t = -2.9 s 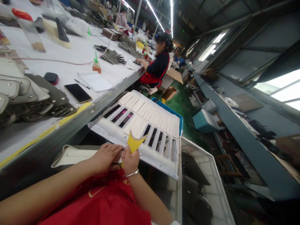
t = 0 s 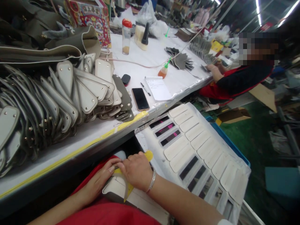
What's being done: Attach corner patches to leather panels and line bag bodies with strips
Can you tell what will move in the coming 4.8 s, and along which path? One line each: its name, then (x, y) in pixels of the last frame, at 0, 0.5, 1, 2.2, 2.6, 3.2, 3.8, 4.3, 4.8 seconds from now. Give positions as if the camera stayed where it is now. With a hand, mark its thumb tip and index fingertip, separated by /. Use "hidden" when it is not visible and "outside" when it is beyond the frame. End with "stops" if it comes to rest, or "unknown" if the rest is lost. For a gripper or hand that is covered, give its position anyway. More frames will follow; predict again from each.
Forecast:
yellow plastic scraper tool: (131, 176) (138, 185) outside (86, 220) (91, 210) (94, 211) (101, 201) outside outside
olive bag body with cream lining strip: (135, 197) (134, 203) (118, 214) (139, 207) (139, 199) (141, 197) (137, 191) (140, 200) (138, 201)
left hand: (113, 168)/(120, 160) (110, 167)/(123, 165) (107, 179)/(116, 165) (107, 169)/(122, 165) (111, 164)/(121, 160) (117, 157)/(124, 159) (128, 176)/(125, 170) (117, 160)/(127, 160) (114, 176)/(122, 164)
right hand: (117, 166)/(125, 166) (126, 170)/(135, 173) outside (95, 207)/(93, 203) (96, 203)/(90, 197) (107, 204)/(92, 197) (101, 195)/(97, 189) outside outside

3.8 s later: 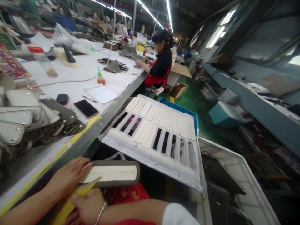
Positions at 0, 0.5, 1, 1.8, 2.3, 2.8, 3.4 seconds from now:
yellow plastic scraper tool: (73, 201) (76, 219) (152, 178) (75, 143) (39, 166) (148, 153) (162, 155)
olive bag body with cream lining strip: (109, 174) (109, 176) (108, 177) (101, 176) (99, 177) stops
left hand: (91, 167)/(90, 166) (66, 157)/(85, 156) (71, 171)/(82, 162) (65, 176)/(75, 163) unknown
right hand: (68, 195)/(66, 197) (85, 200)/(79, 206) (153, 168)/(149, 164) (59, 145)/(65, 140) (28, 173)/(24, 157) (148, 143)/(145, 141) (157, 148)/(155, 146)

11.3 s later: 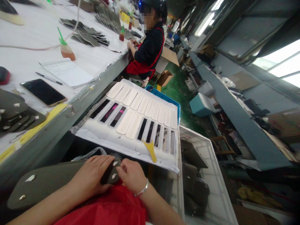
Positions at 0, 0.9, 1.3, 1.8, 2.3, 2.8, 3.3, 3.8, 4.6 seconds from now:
olive oval leather panel with studs: (63, 181) (65, 181) (67, 178) (60, 178) (56, 180) (61, 179) (75, 175) stops
left hand: (106, 180)/(114, 160) (107, 181)/(115, 158) (109, 192)/(114, 173) (6, 184)/(5, 196) (14, 181)/(2, 191) (12, 185)/(14, 171) (66, 191)/(75, 162) (65, 199)/(73, 166) (58, 200)/(70, 161)
right hand: (119, 168)/(121, 172) (118, 168)/(122, 171) (117, 168)/(124, 172) (25, 209)/(39, 163) (19, 208)/(36, 165) (67, 205)/(60, 182) (72, 198)/(84, 157) (72, 198)/(84, 161) (80, 165)/(94, 160)

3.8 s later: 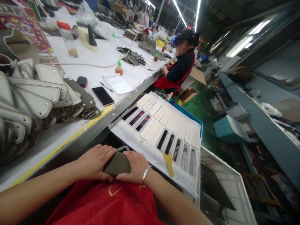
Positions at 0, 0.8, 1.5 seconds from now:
olive bag body with cream lining strip: (116, 175) (119, 173) (108, 168)
olive oval leather panel with studs: (117, 164) (118, 163) (108, 155)
left hand: (110, 178)/(117, 154) (108, 176)/(116, 150) (105, 152)/(105, 152)
right hand: (116, 179)/(124, 153) (122, 156)/(129, 156) (105, 153)/(114, 153)

